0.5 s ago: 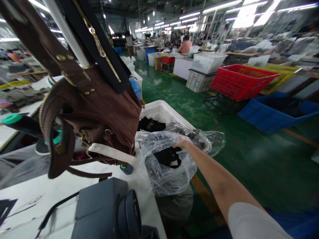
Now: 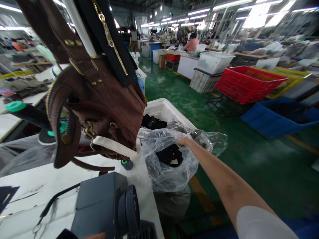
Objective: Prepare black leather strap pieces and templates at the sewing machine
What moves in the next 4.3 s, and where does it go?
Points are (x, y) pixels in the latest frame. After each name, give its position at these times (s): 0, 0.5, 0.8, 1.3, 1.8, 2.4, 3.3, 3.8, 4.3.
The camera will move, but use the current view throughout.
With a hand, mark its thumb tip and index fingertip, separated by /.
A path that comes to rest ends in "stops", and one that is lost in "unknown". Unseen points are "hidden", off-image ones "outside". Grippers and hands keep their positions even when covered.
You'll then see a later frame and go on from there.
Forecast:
stack of black leather strap pieces: hidden (131, 220) (156, 217) outside outside outside outside outside outside
stack of beige slotted template pieces: hidden (173, 157) (170, 194) (179, 233) (182, 231) (186, 233) (197, 232) (196, 236) outside
right hand: (172, 141)/(173, 139) (176, 158)/(174, 158) (179, 195)/(171, 190) outside/(169, 234) outside/(175, 229) outside/(177, 231) outside/(185, 228) (198, 222)/(189, 215) outside/(163, 230)

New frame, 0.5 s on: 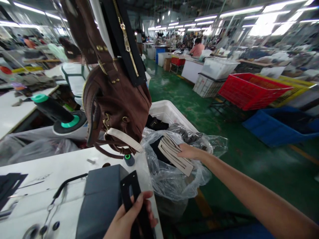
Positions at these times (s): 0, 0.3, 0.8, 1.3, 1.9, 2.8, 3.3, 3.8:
stack of black leather strap pieces: (136, 204) (158, 204) (156, 223) (155, 228) (157, 226) (154, 226) (147, 238) outside
stack of beige slotted template pieces: (174, 155) (171, 186) (179, 219) (181, 220) (184, 222) (195, 222) (194, 223) outside
left hand: (149, 190)/(152, 193) (155, 176)/(164, 179) (169, 202)/(168, 194) (158, 206)/(159, 197) (167, 208)/(165, 202) (164, 217)/(162, 207) outside/(158, 223) outside
right hand: (177, 156)/(175, 156) (180, 187)/(172, 183) (177, 233)/(169, 221) (180, 232)/(174, 218) (179, 234)/(176, 221) (191, 232)/(184, 218) (196, 211)/(188, 205) (168, 222)/(164, 215)

